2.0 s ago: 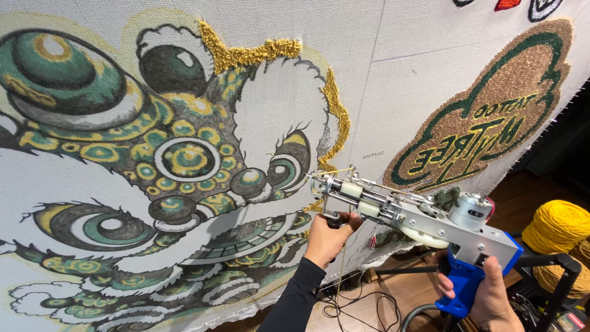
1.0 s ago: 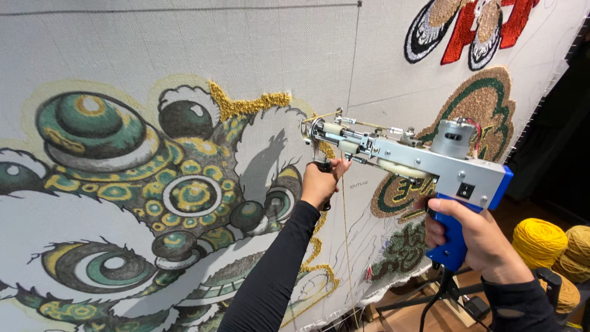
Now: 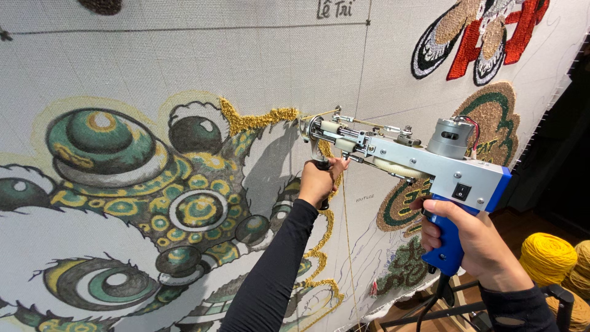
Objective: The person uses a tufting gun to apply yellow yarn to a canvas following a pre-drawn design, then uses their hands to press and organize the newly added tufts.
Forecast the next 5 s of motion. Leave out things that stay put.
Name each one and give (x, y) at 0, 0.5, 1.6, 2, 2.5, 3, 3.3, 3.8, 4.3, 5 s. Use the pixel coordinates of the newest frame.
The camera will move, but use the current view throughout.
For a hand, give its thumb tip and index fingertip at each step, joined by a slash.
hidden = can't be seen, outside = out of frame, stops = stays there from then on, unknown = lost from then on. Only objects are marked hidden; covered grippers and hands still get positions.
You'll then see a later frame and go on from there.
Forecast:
silver tufting gun with blue handle: (421, 162) (409, 159) (403, 154) (433, 162) (426, 166) (404, 157) (395, 157) (395, 156) (395, 145) (442, 159)
left hand: (343, 160)/(341, 165) (335, 155)/(331, 159) (335, 149)/(329, 152) (355, 161)/(354, 167) (353, 167)/(352, 173) (338, 156)/(338, 162) (332, 154)/(332, 162) (333, 153)/(326, 160) (332, 144)/(332, 147) (362, 159)/(356, 163)
right hand: (429, 204)/(417, 209) (406, 197)/(397, 202) (401, 191)/(388, 195) (449, 204)/(425, 204) (439, 207)/(416, 207) (405, 195)/(392, 196) (390, 191)/(381, 198) (389, 190)/(384, 199) (388, 179)/(385, 189) (458, 204)/(437, 206)

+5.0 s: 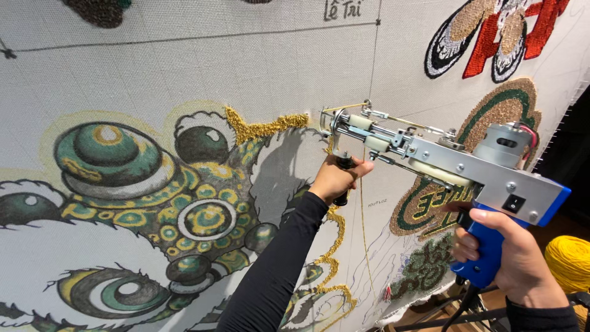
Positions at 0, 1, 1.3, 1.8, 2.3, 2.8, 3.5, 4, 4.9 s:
silver tufting gun with blue handle: (458, 166) (432, 168) (415, 164) (398, 162) (406, 156) (452, 165) (438, 166) (410, 166) (422, 155)
left hand: (371, 165)/(366, 169) (359, 171)/(356, 174) (347, 164)/(344, 165) (338, 155)/(337, 160) (340, 149)/(338, 150) (369, 168)/(366, 172) (365, 175)/(360, 180) (350, 160)/(349, 166) (348, 152)/(341, 148)
right hand: (476, 214)/(452, 216) (445, 211)/(428, 215) (417, 203)/(411, 209) (397, 198)/(400, 206) (405, 194)/(403, 197) (471, 209)/(443, 206) (455, 210)/(431, 210) (417, 207)/(413, 205) (421, 197)/(410, 194)

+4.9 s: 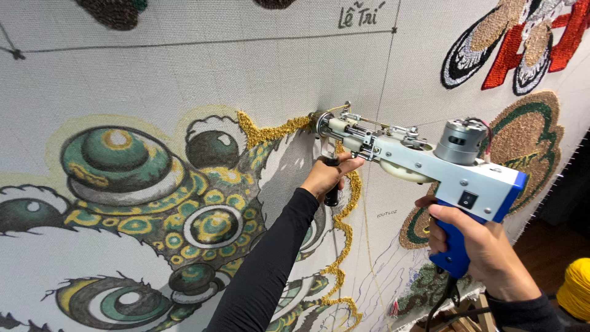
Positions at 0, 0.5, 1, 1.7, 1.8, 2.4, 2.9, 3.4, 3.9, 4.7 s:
silver tufting gun with blue handle: (435, 168) (471, 180) (453, 186) (422, 173) (417, 171) (434, 170) (472, 179) (456, 181) (437, 171) (425, 163)
left hand: (358, 162)/(350, 157) (379, 177)/(377, 180) (371, 186)/(370, 191) (355, 167)/(351, 167) (352, 164)/(351, 166) (359, 165)/(352, 160) (383, 178)/(377, 183) (371, 183)/(372, 186) (362, 170)/(359, 176) (353, 158)/(350, 162)
right hand: (435, 212)/(423, 208) (489, 229)/(458, 223) (471, 233)/(443, 228) (422, 214)/(425, 219) (417, 212)/(417, 218) (438, 213)/(432, 216) (496, 229)/(462, 225) (476, 227)/(445, 226) (444, 216)/(428, 218) (423, 203)/(416, 211)

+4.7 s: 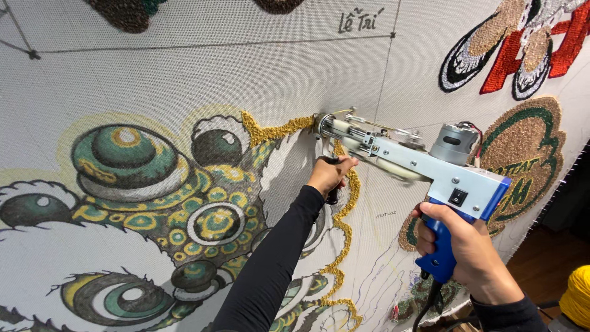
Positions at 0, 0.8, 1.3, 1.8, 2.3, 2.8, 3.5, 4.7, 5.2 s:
silver tufting gun with blue handle: (428, 166) (473, 189) (458, 188) (432, 176) (427, 175) (441, 177) (489, 235) (493, 240) (494, 242)
left hand: (356, 160)/(353, 164) (389, 184)/(384, 184) (382, 186)/(376, 186) (360, 172)/(360, 172) (355, 165)/(356, 170) (366, 168)/(363, 167) (355, 155)/(341, 138) (330, 151)/(327, 149) (325, 141)/(321, 140)
right hand: (425, 206)/(418, 214) (492, 238)/(464, 238) (475, 234)/(445, 233) (434, 219)/(419, 219) (426, 213)/(419, 223) (445, 220)/(423, 216) (506, 291)/(465, 267) (510, 296)/(467, 276) (512, 299)/(469, 279)

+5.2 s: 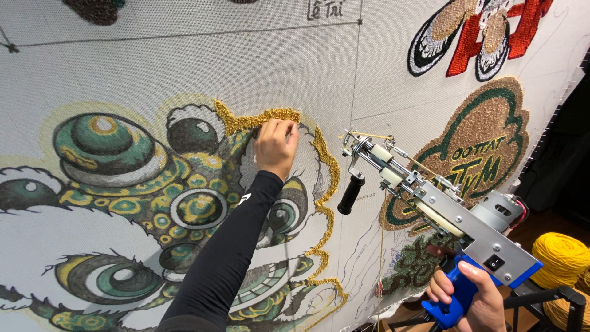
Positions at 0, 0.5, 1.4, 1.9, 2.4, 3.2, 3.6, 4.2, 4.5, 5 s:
silver tufting gun with blue handle: (452, 214) (453, 216) (450, 192) (454, 196) (457, 191) (452, 188) (452, 190) (456, 195) (451, 184) (443, 172)
left hand: (295, 126)/(292, 126) (302, 126)/(295, 126) (311, 145)/(313, 148) (300, 122)/(297, 125) (314, 141)/(312, 144) (305, 131)/(300, 136) (307, 132)/(307, 136) (303, 133)/(301, 133) (348, 181)/(340, 166) (362, 176)/(365, 181)
right hand: (465, 263)/(431, 249) (465, 265)/(431, 250) (467, 240)/(434, 237) (469, 245)/(434, 237) (472, 240)/(438, 233) (471, 238)/(438, 232) (472, 242)/(439, 235) (474, 247)/(441, 241) (472, 233)/(440, 231) (462, 213)/(447, 218)

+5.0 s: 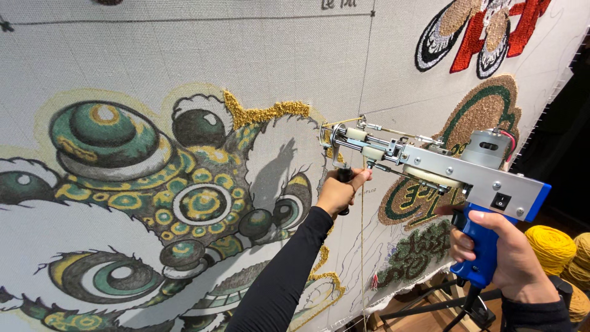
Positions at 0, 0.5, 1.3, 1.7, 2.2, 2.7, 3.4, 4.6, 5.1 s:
silver tufting gun with blue handle: (450, 170) (441, 158) (430, 154) (402, 151) (399, 148) (412, 149) (441, 171) (400, 152) (403, 146)
left hand: (367, 174)/(370, 178) (363, 164)/(360, 167) (356, 159)/(353, 163) (337, 149)/(333, 158) (332, 146)/(331, 150) (340, 143)/(337, 147) (364, 172)/(362, 170) (336, 148)/(336, 152) (334, 141)/(332, 142)
right hand: (471, 210)/(454, 216) (459, 201)/(428, 203) (443, 195)/(418, 198) (402, 189)/(389, 192) (396, 184)/(389, 194) (413, 190)/(396, 196) (457, 217)/(430, 218) (402, 190)/(390, 196) (402, 183)/(393, 191)

